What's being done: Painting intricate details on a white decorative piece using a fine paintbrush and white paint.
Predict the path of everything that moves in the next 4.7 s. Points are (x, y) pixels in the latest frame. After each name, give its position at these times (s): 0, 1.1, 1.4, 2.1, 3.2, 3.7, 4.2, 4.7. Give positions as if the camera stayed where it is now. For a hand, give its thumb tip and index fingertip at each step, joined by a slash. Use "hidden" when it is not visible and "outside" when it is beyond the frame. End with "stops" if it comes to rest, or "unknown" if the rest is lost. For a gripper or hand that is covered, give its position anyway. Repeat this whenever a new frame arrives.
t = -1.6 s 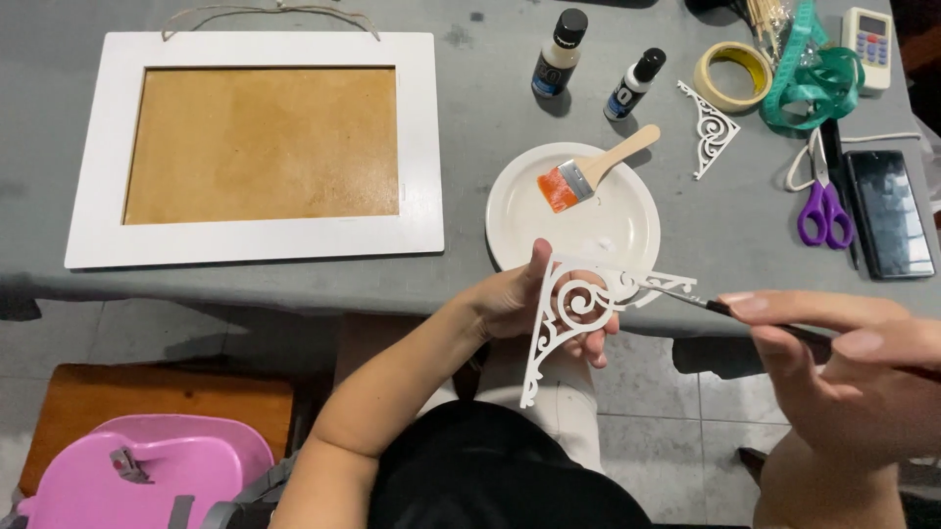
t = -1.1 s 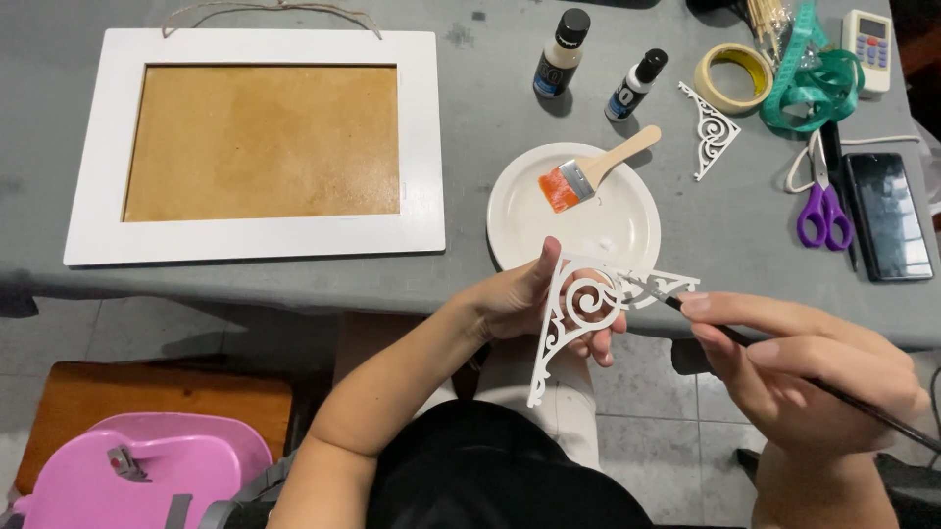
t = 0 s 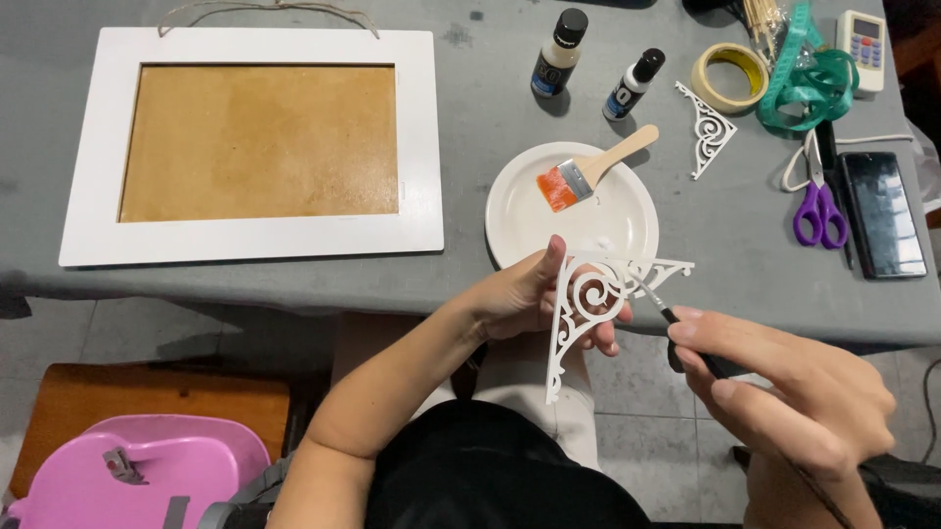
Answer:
white ornate corner bracket: (593, 294) (515, 237) (511, 243) (513, 225) (546, 249) (554, 259) (560, 260) (578, 284)
fine black-handled paintbrush: (728, 381) (710, 272) (703, 269) (721, 264) (780, 352) (759, 348) (765, 356) (768, 386)
left hand: (557, 241)/(625, 317) (463, 241)/(532, 223) (463, 263)/(531, 228) (475, 243)/(521, 206) (521, 314)/(547, 210) (541, 333)/(560, 221) (543, 334)/(564, 223) (574, 361)/(590, 253)
right hand: (679, 354)/(734, 395) (676, 260)/(701, 273) (669, 260)/(698, 271) (696, 253)/(728, 262) (738, 334)/(802, 341) (704, 326)/(766, 336) (706, 326)/(771, 343) (698, 328)/(766, 360)

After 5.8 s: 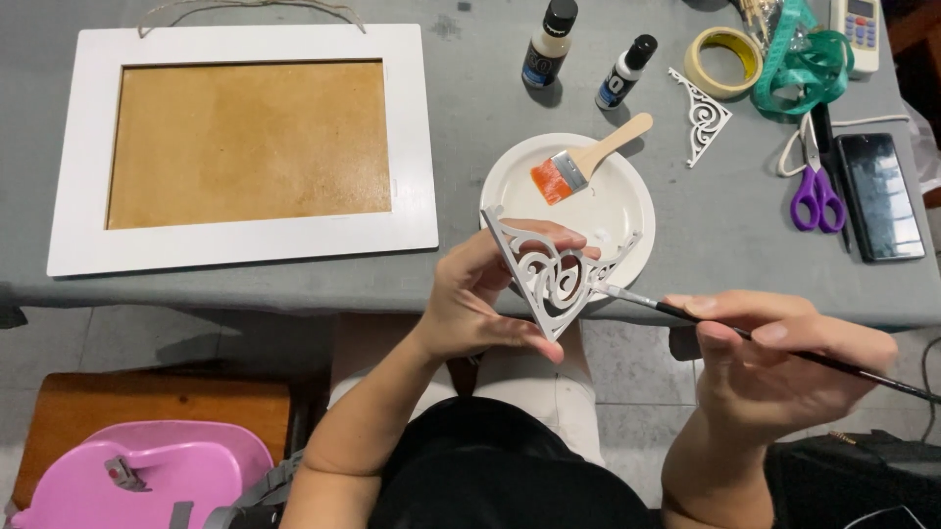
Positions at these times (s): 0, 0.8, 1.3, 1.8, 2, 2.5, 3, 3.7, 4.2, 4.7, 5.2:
white ornate corner bracket: (554, 282) (563, 282) (568, 283) (563, 277) (552, 264) (551, 248) (559, 263) (562, 286) (576, 287) stops
fine black-handled paintbrush: (767, 341) (766, 380) (731, 398) (716, 396) (745, 398) (758, 374) (762, 362) (758, 378) (748, 404) (753, 404) (760, 397)
left hand: (550, 361)/(561, 242) (567, 356)/(566, 244) (581, 356)/(570, 252) (567, 352)/(564, 237) (547, 346)/(543, 228) (516, 312)/(555, 203) (526, 338)/(574, 223) (543, 362)/(587, 258) (558, 354)/(592, 264) stops
right hand: (705, 323)/(785, 331) (699, 338)/(782, 369) (669, 366)/(743, 393) (661, 373)/(736, 401) (700, 384)/(780, 409) (699, 338)/(761, 368) (817, 397)/(753, 357) (800, 397)/(730, 366) (687, 379)/(754, 398) (692, 370)/(748, 389) (690, 365)/(733, 371)

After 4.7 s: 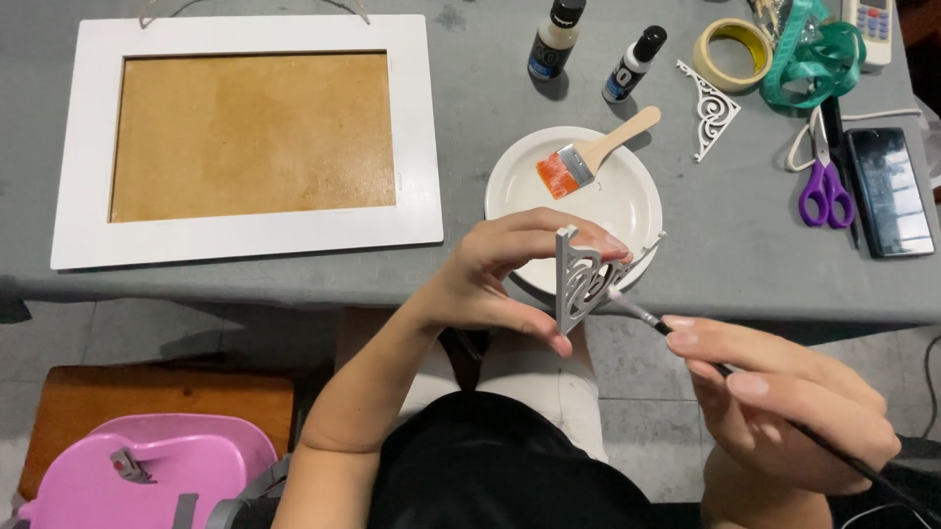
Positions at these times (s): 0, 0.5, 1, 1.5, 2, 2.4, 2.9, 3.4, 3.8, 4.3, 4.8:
white ornate corner bracket: (585, 284) (580, 280) (576, 275) (575, 272) (572, 277) (594, 290) (594, 300) (584, 296) (579, 294) (579, 293) (588, 306)
fine black-handled paintbrush: (762, 400) (769, 393) (731, 400) (764, 397) (772, 400) (774, 378) (776, 391) (801, 400) (801, 399) (797, 404) (811, 387)
left hand: (563, 348)/(602, 256) (560, 345)/(599, 254) (563, 350)/(593, 244) (564, 347)/(592, 240) (561, 355)/(591, 244) (569, 352)/(605, 269) (569, 349)/(608, 280) (567, 354)/(598, 272) (559, 353)/(586, 264) (568, 365)/(589, 259) (569, 368)/(609, 279)
right hand: (700, 366)/(757, 385) (697, 360)/(742, 367) (679, 379)/(748, 402) (694, 365)/(750, 389) (717, 373)/(784, 398) (713, 351)/(760, 366) (702, 361)/(747, 384) (741, 373)/(805, 406) (740, 382)/(815, 403) (730, 373)/(795, 413) (743, 369)/(809, 384)

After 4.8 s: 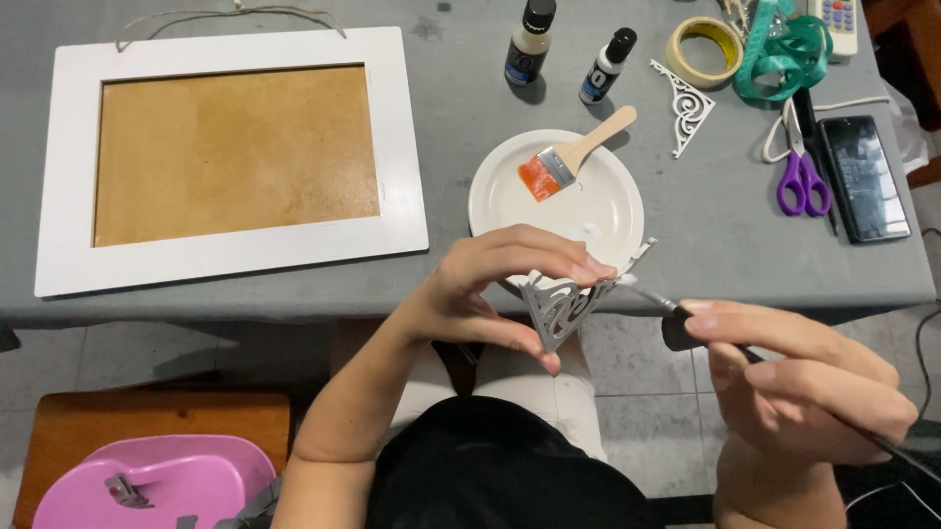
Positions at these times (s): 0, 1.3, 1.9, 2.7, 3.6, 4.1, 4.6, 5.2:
white ornate corner bracket: (563, 306) (558, 297) (564, 300) (558, 289) (559, 289) (562, 293) (569, 294) (579, 288)
fine black-handled paintbrush: (779, 375) (790, 374) (776, 369) (783, 324) (766, 360) (771, 349) (763, 401) (742, 395)
left hand: (548, 368)/(581, 278) (543, 358)/(564, 270) (552, 357)/(575, 269) (553, 359)/(567, 257) (556, 359)/(566, 257) (556, 362)/(571, 262) (557, 358)/(570, 261) (569, 355)/(582, 258)
right hand: (715, 360)/(778, 371) (768, 330)/(763, 358) (720, 357)/(792, 371) (767, 314)/(917, 367) (724, 345)/(796, 356) (736, 328)/(807, 355) (702, 381)/(777, 400) (681, 365)/(725, 388)

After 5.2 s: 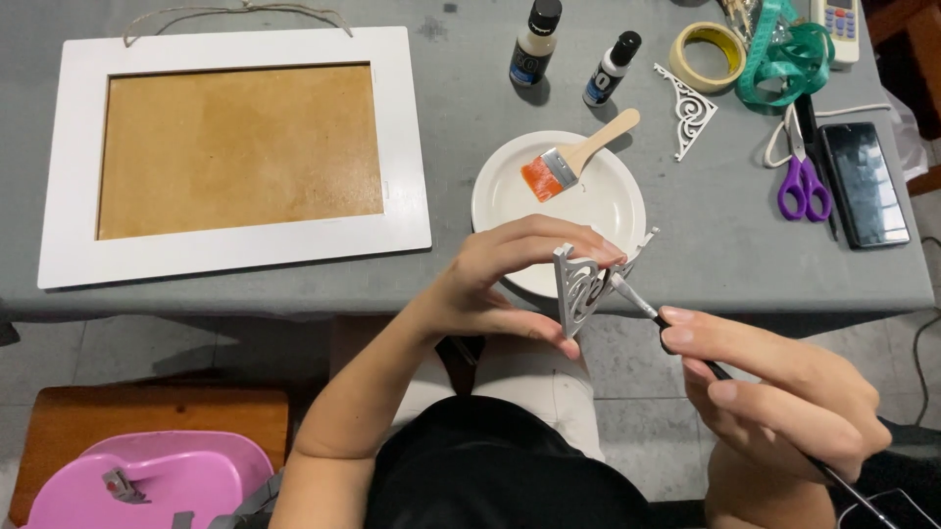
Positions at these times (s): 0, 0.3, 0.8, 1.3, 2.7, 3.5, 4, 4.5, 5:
white ornate corner bracket: (585, 288) (589, 285) (597, 284) (592, 277) (585, 270) (604, 260) (600, 257) (599, 256) (608, 261)
fine black-handled paintbrush: (747, 397) (720, 402) (723, 396) (763, 379) (776, 332) (771, 370) (762, 392) (729, 400) (771, 390)
left hand: (574, 355)/(589, 258) (573, 351)/(595, 254) (578, 348)/(600, 251) (574, 348)/(603, 246) (571, 348)/(596, 239) (585, 347)/(615, 232) (579, 344)/(609, 227) (577, 343)/(606, 222) (591, 343)/(619, 231)
right hand: (686, 366)/(730, 389) (662, 367)/(708, 398) (659, 362)/(692, 382) (687, 367)/(739, 379) (729, 317)/(792, 332) (683, 307)/(709, 342) (679, 338)/(692, 363) (688, 377)/(690, 377) (679, 328)/(694, 348)

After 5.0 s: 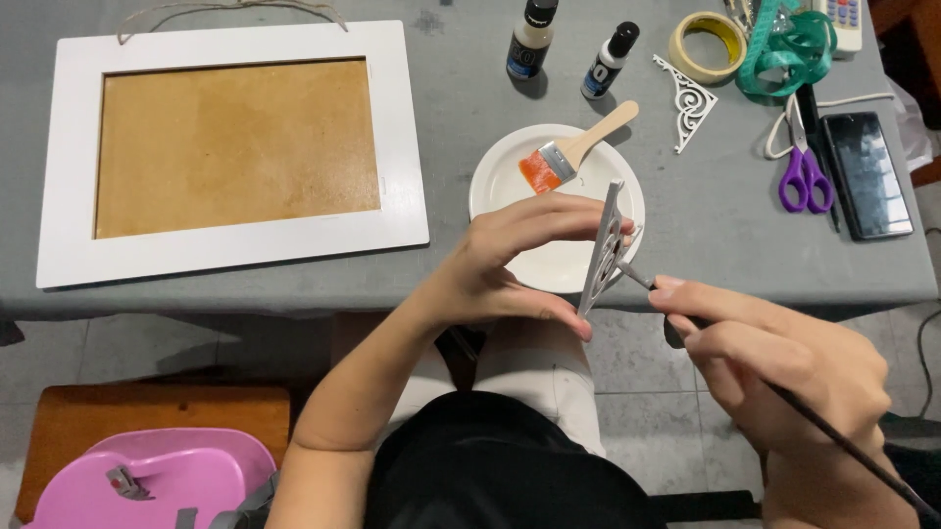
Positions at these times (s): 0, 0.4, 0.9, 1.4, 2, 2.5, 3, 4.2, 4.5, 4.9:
white ornate corner bracket: (606, 257) (602, 259) (600, 265) (590, 261) (596, 266) (598, 269) (594, 267) (536, 243) (542, 246) (556, 250)
fine black-handled paintbrush: (770, 386) (782, 329) (776, 374) (788, 373) (781, 360) (781, 374) (761, 396) (694, 252) (693, 250) (791, 321)
left hand: (589, 340)/(617, 226) (584, 339)/(611, 228) (579, 346)/(606, 236) (570, 343)/(595, 235) (572, 344)/(604, 240) (575, 345)/(604, 240) (573, 344)/(601, 238) (535, 315)/(542, 215) (545, 321)/(551, 220) (550, 323)/(563, 229)
right hand: (678, 324)/(694, 344) (698, 288)/(714, 319) (693, 321)/(710, 372) (726, 361)/(750, 383) (703, 318)/(710, 354) (686, 315)/(711, 318) (693, 340)/(710, 359) (657, 239)/(678, 249) (652, 236)/(673, 247) (732, 301)/(782, 314)

